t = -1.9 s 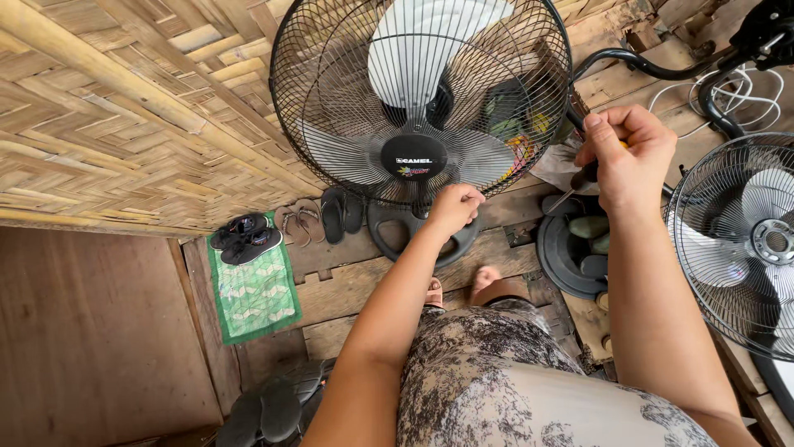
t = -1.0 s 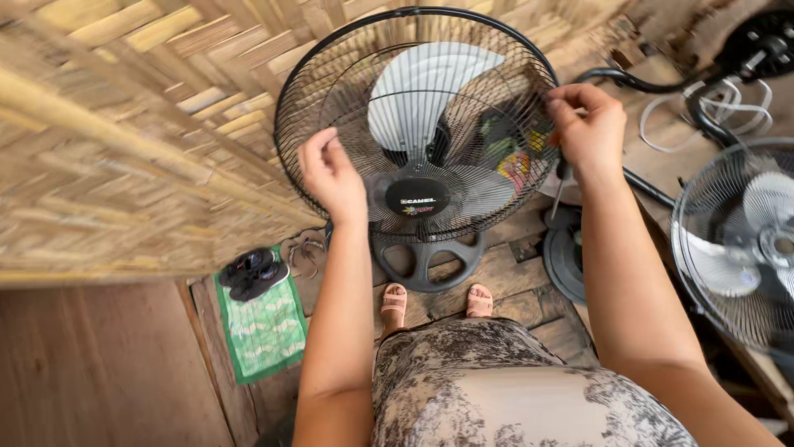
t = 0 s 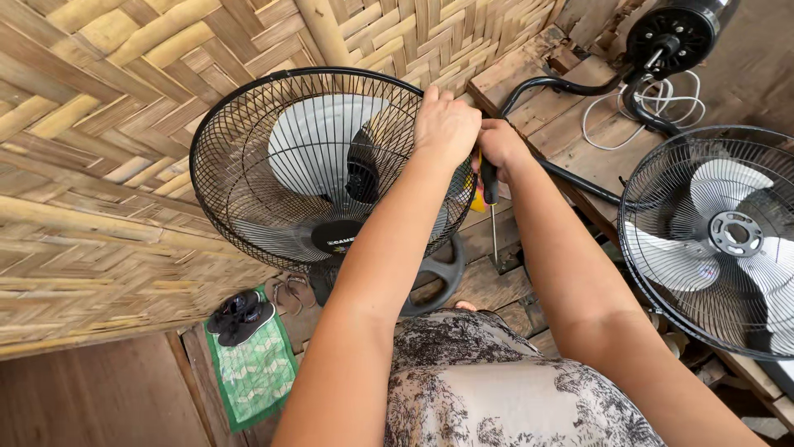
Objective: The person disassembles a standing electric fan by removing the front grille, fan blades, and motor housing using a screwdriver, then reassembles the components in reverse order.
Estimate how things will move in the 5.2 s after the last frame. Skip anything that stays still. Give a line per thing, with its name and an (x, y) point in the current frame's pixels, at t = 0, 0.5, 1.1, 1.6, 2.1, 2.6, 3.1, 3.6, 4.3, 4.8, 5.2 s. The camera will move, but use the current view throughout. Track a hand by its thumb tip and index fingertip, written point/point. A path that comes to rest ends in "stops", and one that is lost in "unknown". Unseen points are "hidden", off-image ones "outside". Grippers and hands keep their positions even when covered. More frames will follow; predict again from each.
yellow and black screwdriver: (491, 196) (508, 191) (474, 206) (394, 259) (405, 250) (415, 242) (425, 233) (444, 254) (503, 284) (509, 282) (520, 257)
black Camel front fan grille: (335, 189) (332, 186) (367, 191) (428, 185) (444, 186) (452, 184) (447, 163) (447, 162) (462, 180) (479, 176) (473, 177)
black standing fan body with rear grille: (357, 171) (358, 168) (363, 176) (401, 156) (403, 152) (409, 155) (409, 142) (409, 141) (431, 141) (447, 137) (441, 137)
left hand: (468, 122)/(463, 128) (453, 116)/(452, 120) (424, 129)/(424, 116) (270, 167)/(276, 166) (305, 168)/(308, 184) (313, 159)/(313, 168) (321, 225)/(334, 220) (352, 238)/(367, 236) (368, 232)/(381, 228) (382, 230)/(390, 232) (376, 234)/(387, 235)
right hand: (469, 132)/(463, 138) (479, 137)/(483, 149) (445, 144)/(449, 125) (333, 223)/(325, 178) (320, 236)/(311, 178) (333, 238)/(319, 180) (397, 230)/(387, 189) (418, 261)/(399, 224) (426, 269)/(405, 237) (429, 263)/(412, 231) (473, 237)/(471, 225)

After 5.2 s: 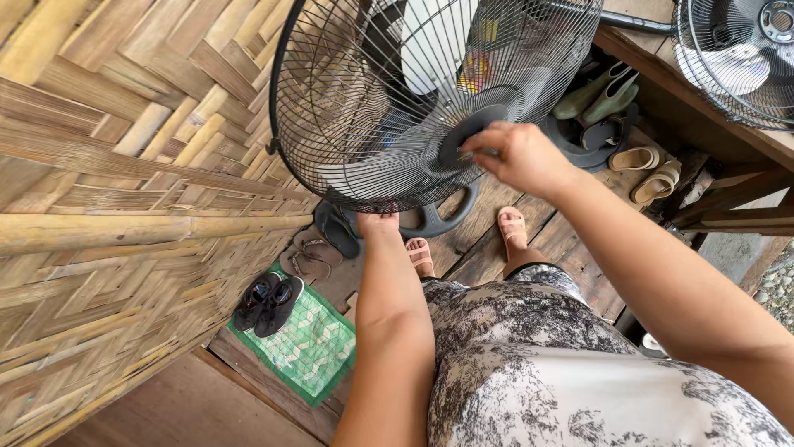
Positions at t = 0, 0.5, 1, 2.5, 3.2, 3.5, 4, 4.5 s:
yellow and black screwdriver: (537, 168) (543, 128) (532, 118) (555, 122) (543, 108) (530, 111) (532, 114) (525, 121)
black Camel front fan grille: (444, 94) (385, 114) (340, 122) (342, 128) (331, 134) (334, 137) (331, 129) (349, 109)
black standing fan body with rear grille: (395, 60) (368, 103) (345, 101) (354, 111) (338, 110) (347, 119) (343, 108) (358, 88)
left hand: (361, 194)/(373, 190) (397, 218)/(407, 199) (439, 162)/(441, 148) (393, 220)/(400, 207) (412, 210)/(434, 178) (416, 210)/(431, 190) (414, 201)/(419, 190) (292, 238)/(299, 235)
right hand: (476, 163)/(468, 150) (515, 138)/(496, 110) (509, 133)/(484, 95) (511, 79)/(512, 70) (498, 16)/(492, 44) (498, 29)/(494, 44) (505, 34)/(499, 43) (517, 23)/(517, 37)

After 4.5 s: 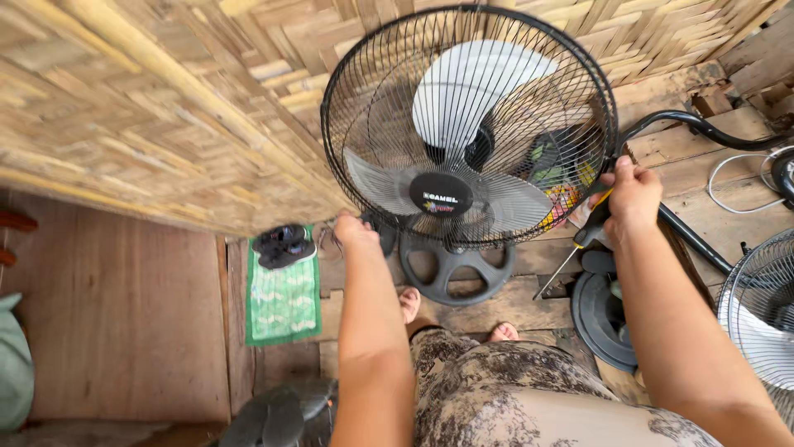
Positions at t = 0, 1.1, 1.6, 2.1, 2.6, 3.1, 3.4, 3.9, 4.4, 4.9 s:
yellow and black screwdriver: (587, 233) (584, 234) (600, 271) (632, 418) outside outside outside outside outside outside
black Camel front fan grille: (459, 143) (482, 146) (498, 185) (539, 280) (586, 360) outside outside outside outside outside
left hand: (344, 208)/(350, 211) (347, 160)/(349, 156) (353, 186)/(357, 195) (420, 222)/(437, 239) (514, 253)/(532, 278) (595, 412)/(593, 425) outside outside outside outside
right hand: (623, 157)/(616, 168) (624, 155)/(622, 158) (649, 197)/(643, 198) (716, 374)/(714, 370) outside outside outside outside outside outside

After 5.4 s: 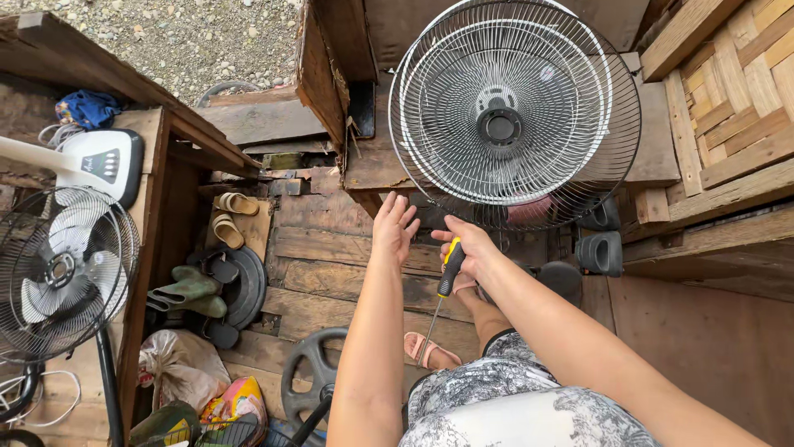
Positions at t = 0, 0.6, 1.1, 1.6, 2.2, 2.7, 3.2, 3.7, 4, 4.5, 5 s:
yellow and black screwdriver: (445, 286) (425, 287) (298, 417) outside outside outside outside outside outside outside outside
left hand: (399, 198)/(394, 193) (383, 229)/(384, 222) (273, 389)/(277, 374) outside outside outside outside outside outside outside outside
right hand: (451, 217)/(445, 220) (438, 216)/(429, 225) (249, 375)/(248, 372) outside outside outside outside outside outside outside outside

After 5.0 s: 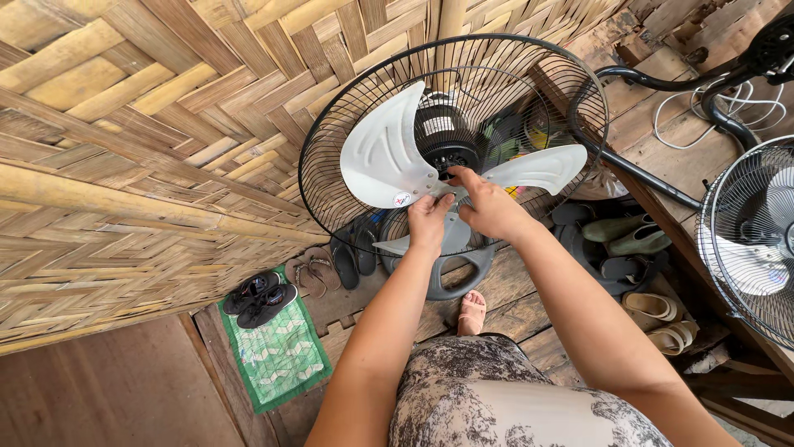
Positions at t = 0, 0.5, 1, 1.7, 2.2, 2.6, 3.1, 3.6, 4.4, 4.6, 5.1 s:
yellow and black screwdriver: (540, 194) (569, 131) (527, 124) (520, 123) (546, 123) (539, 124) (523, 124) (502, 121) (512, 121) (499, 123) (495, 120)
right hand: (465, 209)/(452, 167) (659, 7)/(646, 19) (599, 4)/(592, 16) outside/(577, 12) (593, 16)/(617, 14) (618, 15)/(634, 19) (565, 22)/(581, 27) (519, 37)/(541, 40) (516, 74)/(558, 57) (500, 82)/(527, 55) (497, 82)/(537, 46)

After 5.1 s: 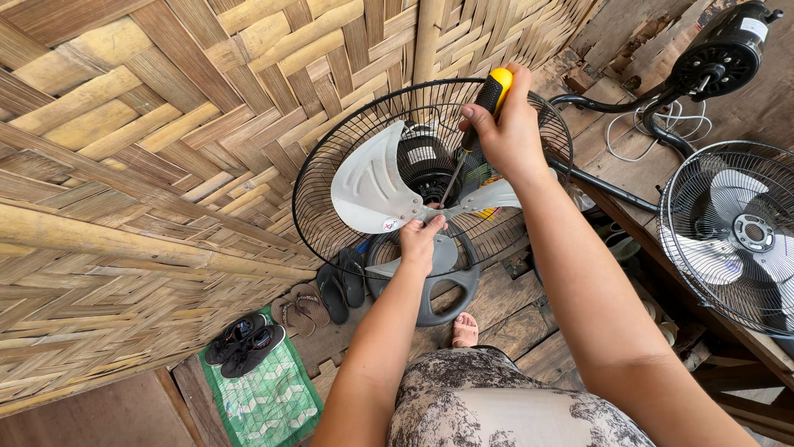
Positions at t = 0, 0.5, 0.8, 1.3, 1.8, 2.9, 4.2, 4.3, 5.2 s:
right hand: (468, 106)/(499, 72) (466, 92)/(490, 89) (462, 111)/(477, 97) (473, 102)/(484, 79) (461, 109)/(495, 83) (459, 111)/(506, 75) (459, 108)/(500, 75) (464, 110)/(506, 80) (464, 120)/(490, 87)

